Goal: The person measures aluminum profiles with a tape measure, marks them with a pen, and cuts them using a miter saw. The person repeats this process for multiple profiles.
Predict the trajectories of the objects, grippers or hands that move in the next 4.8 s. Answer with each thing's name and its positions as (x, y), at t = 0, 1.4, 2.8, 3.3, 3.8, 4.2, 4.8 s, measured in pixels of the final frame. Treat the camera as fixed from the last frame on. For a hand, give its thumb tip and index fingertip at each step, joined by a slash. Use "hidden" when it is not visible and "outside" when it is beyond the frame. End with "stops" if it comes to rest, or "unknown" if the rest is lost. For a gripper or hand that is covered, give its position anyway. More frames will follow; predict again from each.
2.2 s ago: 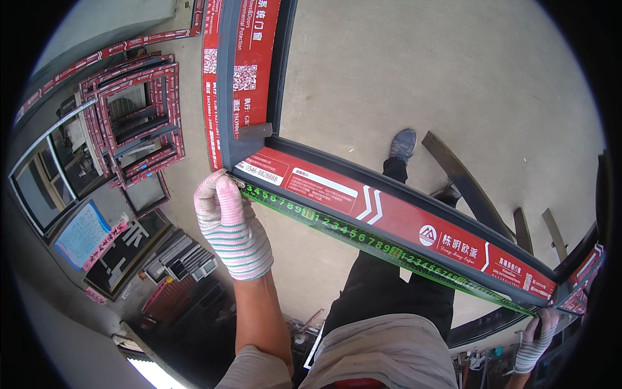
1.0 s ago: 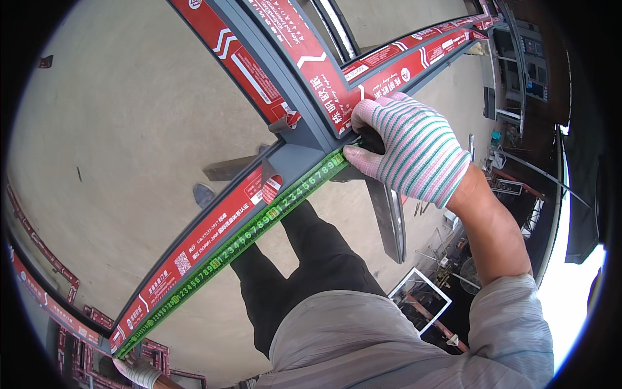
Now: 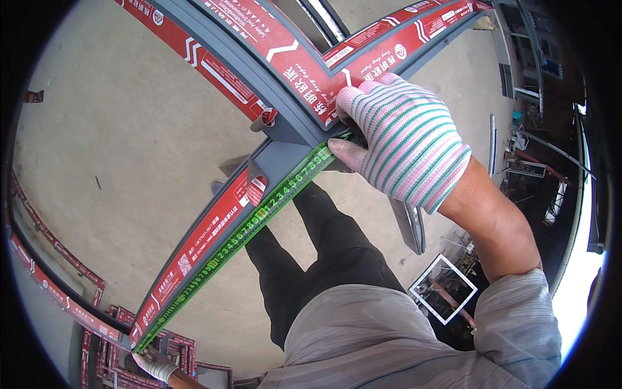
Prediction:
green tape measure: (231, 245) (220, 248) (215, 251) (209, 258) (200, 258) (194, 262) (195, 279)
left hand: (132, 355)/(133, 347) (131, 354)/(132, 347) (131, 351)/(133, 345) (133, 349)/(135, 345) (133, 343)/(134, 338) (132, 340)/(134, 337) (153, 351)/(154, 341)
right hand: (346, 138)/(357, 109) (338, 142)/(352, 113) (337, 142)/(356, 113) (340, 136)/(358, 108) (334, 137)/(356, 113) (337, 135)/(355, 113) (323, 142)/(339, 113)

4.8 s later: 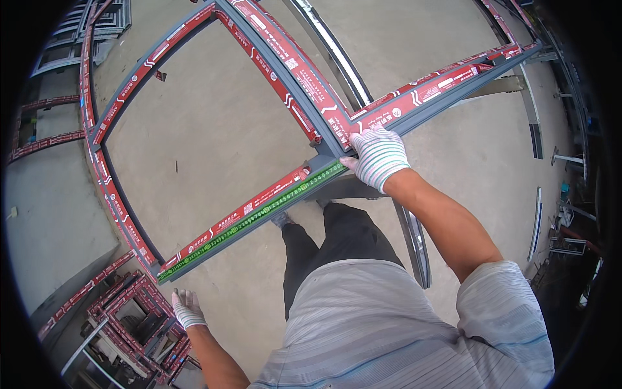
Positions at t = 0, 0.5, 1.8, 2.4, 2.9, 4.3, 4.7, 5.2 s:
green tape measure: (251, 220) (239, 232) (250, 360) (265, 370) (305, 386) outside outside outside
left hand: (171, 293)/(176, 289) (265, 317)/(270, 315) (319, 353)/(323, 347) (299, 376)/(299, 369) (338, 335)/(341, 329) (383, 388)/(382, 386) outside outside
right hand: (346, 160)/(360, 147) (341, 159)/(355, 147) (236, 314)/(236, 299) (212, 342)/(207, 336) (252, 376)/(247, 373) outside outside outside

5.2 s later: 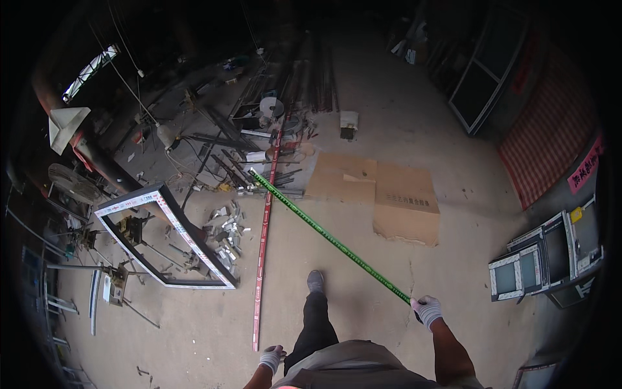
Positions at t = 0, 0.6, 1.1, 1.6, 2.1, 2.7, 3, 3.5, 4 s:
green tape measure: (331, 238) (333, 171) (328, 117) (308, 113) (285, 106) (293, 98) (304, 88) (303, 93) (302, 101)
left hand: (280, 346)/(282, 347) (272, 188)/(276, 194) (292, 171)/(294, 175) (310, 130)/(311, 133) (299, 107)/(299, 111) (316, 95)/(312, 102) (324, 88)/(320, 94) (329, 75)/(332, 80) (328, 93)/(328, 99)
right hand: (411, 302)/(416, 308) (395, 223)/(400, 231) (391, 131)/(397, 135) (370, 109)/(376, 111) (338, 83)/(344, 84) (315, 74)/(317, 74) (314, 71)/(316, 71) (311, 77)/(314, 78) (307, 86)/(309, 86)

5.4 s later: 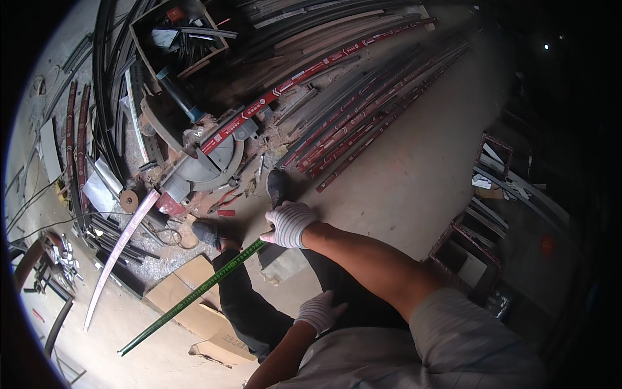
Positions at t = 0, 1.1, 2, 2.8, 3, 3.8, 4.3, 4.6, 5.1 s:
green tape measure: (194, 295) (191, 271) (212, 220) (197, 214) (207, 233) (224, 220) (241, 226) (244, 194) (260, 191)
shorter aluminum profile with red film: (335, 119) (335, 119) (335, 119) (335, 119) (335, 119) (335, 119) (335, 119) (335, 119) (350, 114)
left hand: (345, 304)/(331, 297) (279, 271)/(277, 265) (213, 198)/(211, 192) (214, 222)/(206, 217) (206, 230)/(199, 228) (223, 240)/(227, 235) (259, 200)/(256, 196) (269, 178)/(261, 172) (282, 166)/(273, 155)
right hand: (264, 237)/(276, 221) (248, 221)/(258, 211) (238, 181)/(243, 167) (207, 165)/(208, 151) (225, 193)/(222, 173) (251, 180)/(253, 159) (274, 174)/(280, 161) (297, 157)/(306, 144) (300, 157)/(306, 149)

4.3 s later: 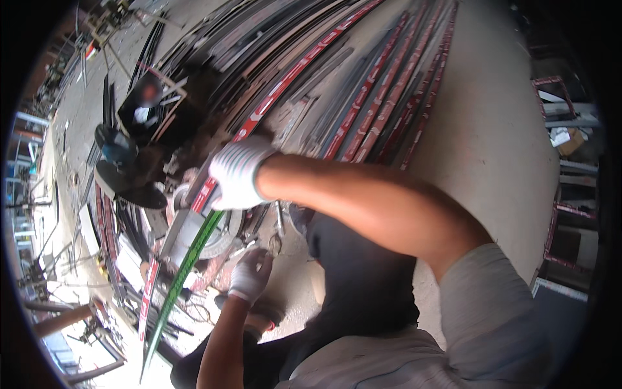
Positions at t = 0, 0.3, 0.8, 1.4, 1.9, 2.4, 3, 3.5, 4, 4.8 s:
green tape measure: (177, 287) (180, 241) (195, 231) (191, 235) (171, 280) (165, 325) (191, 317) (201, 293) (206, 287) (210, 285)
shorter aluminum profile with red film: (364, 89) (364, 89) (355, 96) (342, 102) (305, 132) (252, 179) (203, 279) (220, 276) (233, 274) (236, 272)
left hand: (268, 258)/(265, 253) (293, 228)/(284, 223) (312, 209)/(299, 200) (273, 208)/(280, 213) (219, 248)/(225, 255) (173, 298)/(181, 299) (180, 332)/(185, 330) (200, 327)/(205, 326) (214, 329)/(212, 329) (218, 322)/(216, 327)
right hand: (221, 203)/(236, 184) (251, 167)/(270, 147) (259, 167)/(278, 154) (246, 175)/(262, 158) (207, 210)/(219, 189) (185, 245)/(183, 218) (212, 222)/(221, 206) (224, 206)/(233, 192) (236, 192)/(242, 182) (241, 186)/(248, 177)

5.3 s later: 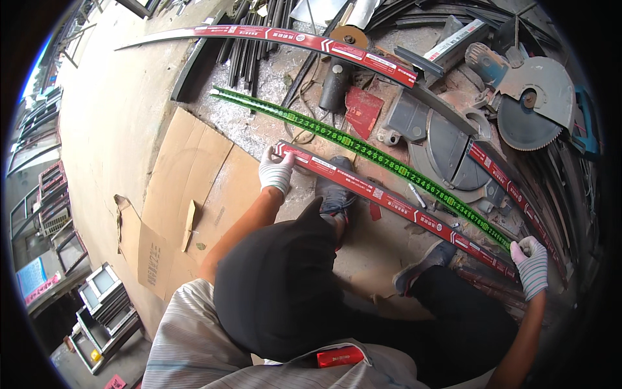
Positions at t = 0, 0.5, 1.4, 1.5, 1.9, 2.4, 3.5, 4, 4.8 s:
green tape measure: (369, 153) (373, 154) (370, 153) (370, 159) (410, 170) (497, 224) (520, 242) (522, 243) (516, 233)
shorter aluminum profile with red film: (408, 211) (410, 211) (416, 216) (414, 218) (486, 256) stops
long aluminum profile with red film: (525, 204) (525, 204) (525, 204) (525, 204) (525, 204) (525, 204) (524, 225) (510, 241) (510, 246)
left hand: (292, 152)/(274, 147) (285, 154)/(270, 138) (308, 171)/(321, 151) (311, 173)/(321, 152) (338, 158)/(339, 146) (433, 154)/(442, 134) (447, 166)/(454, 143) (449, 227)/(456, 207) (434, 236)/(440, 220)
right hand: (514, 244)/(519, 252) (513, 240)/(519, 249) (511, 243)/(518, 249) (509, 242)/(516, 247) (509, 243)/(515, 248) (521, 251)/(520, 252) (524, 254)/(523, 252) (526, 258)/(521, 255) (526, 260)/(523, 258)

